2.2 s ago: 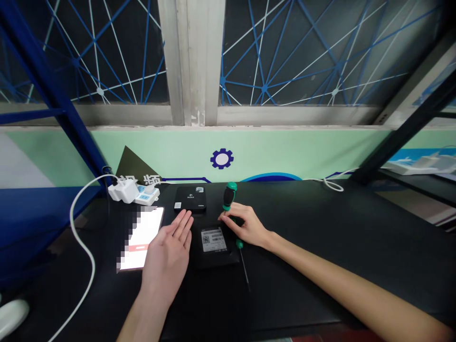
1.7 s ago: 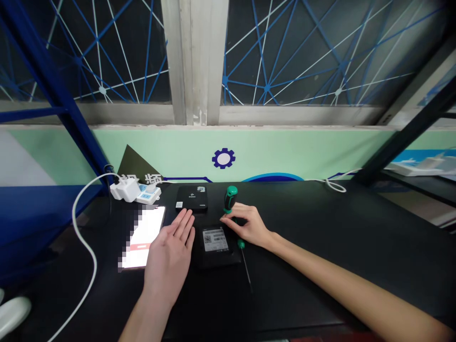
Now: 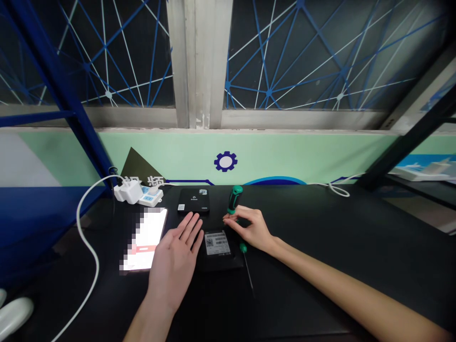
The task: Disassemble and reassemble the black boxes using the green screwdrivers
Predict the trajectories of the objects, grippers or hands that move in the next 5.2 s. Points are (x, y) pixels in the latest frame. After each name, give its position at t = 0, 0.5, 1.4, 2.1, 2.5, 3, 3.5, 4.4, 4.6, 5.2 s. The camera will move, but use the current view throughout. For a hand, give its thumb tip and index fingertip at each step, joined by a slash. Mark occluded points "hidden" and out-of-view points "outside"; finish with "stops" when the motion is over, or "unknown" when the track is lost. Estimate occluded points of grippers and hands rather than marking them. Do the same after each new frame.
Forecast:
black box with barcode label: (219, 248) (219, 248) (219, 248) (219, 248) (219, 247) (212, 243) (211, 245) (216, 245) stops
left hand: (183, 226)/(190, 211) (183, 227)/(190, 213) (184, 227)/(191, 213) (203, 232)/(205, 221) (206, 242)/(210, 231) (195, 235)/(199, 228) (194, 235)/(196, 242) (197, 238)/(202, 234) (198, 239)/(198, 227) (199, 239)/(196, 225)

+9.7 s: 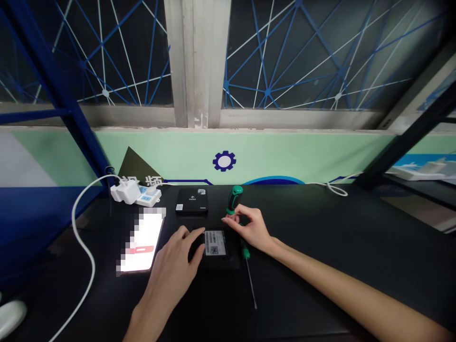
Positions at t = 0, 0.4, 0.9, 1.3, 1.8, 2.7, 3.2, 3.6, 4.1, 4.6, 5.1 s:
left hand: (200, 243)/(204, 229) (200, 245)/(207, 228) (201, 245)/(209, 228) (198, 244)/(203, 222) (189, 239)/(193, 229) (191, 240)/(192, 230) (196, 240)/(195, 225) stops

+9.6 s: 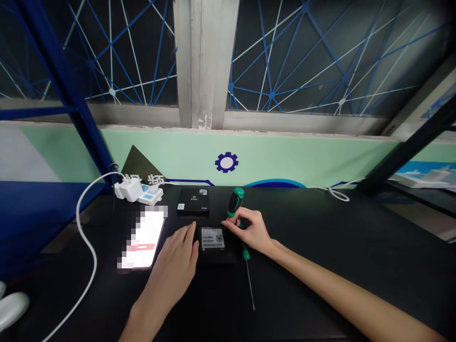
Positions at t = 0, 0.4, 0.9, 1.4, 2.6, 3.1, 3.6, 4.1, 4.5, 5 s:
green and black screwdriver: (233, 206) (233, 205) (232, 205) (231, 206) (239, 204) (253, 204) (258, 209) (249, 210) (241, 215) (237, 230)
right hand: (223, 221)/(231, 227) (223, 222)/(229, 225) (227, 221)/(227, 225) (226, 221)/(228, 224) (228, 216)/(234, 219) (238, 206)/(240, 192) (244, 202)/(243, 210) (233, 203)/(239, 202) (233, 204)/(236, 197) (228, 212)/(235, 212)

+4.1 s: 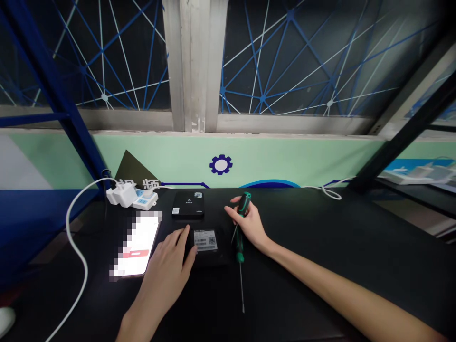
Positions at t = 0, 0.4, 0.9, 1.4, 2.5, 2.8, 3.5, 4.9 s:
green and black screwdriver: (241, 213) (233, 217) (230, 233) (234, 253) stops
black box with barcode label: (207, 247) (207, 247) (207, 247) (207, 247) (207, 247) (207, 247) (210, 249) (205, 232)
left hand: (194, 245)/(190, 227) (194, 245)/(190, 227) (195, 244)/(191, 226) (194, 245)/(191, 226) (196, 245)/(192, 227) (194, 244)/(192, 228) (190, 241)/(188, 231) (175, 221)/(186, 219)
right hand: (227, 206)/(233, 204) (227, 207)/(230, 199) (223, 214)/(229, 214) (223, 218)/(229, 226) (223, 219)/(232, 229) (224, 219)/(234, 229) (219, 270)/(211, 224) (227, 232)/(215, 222)

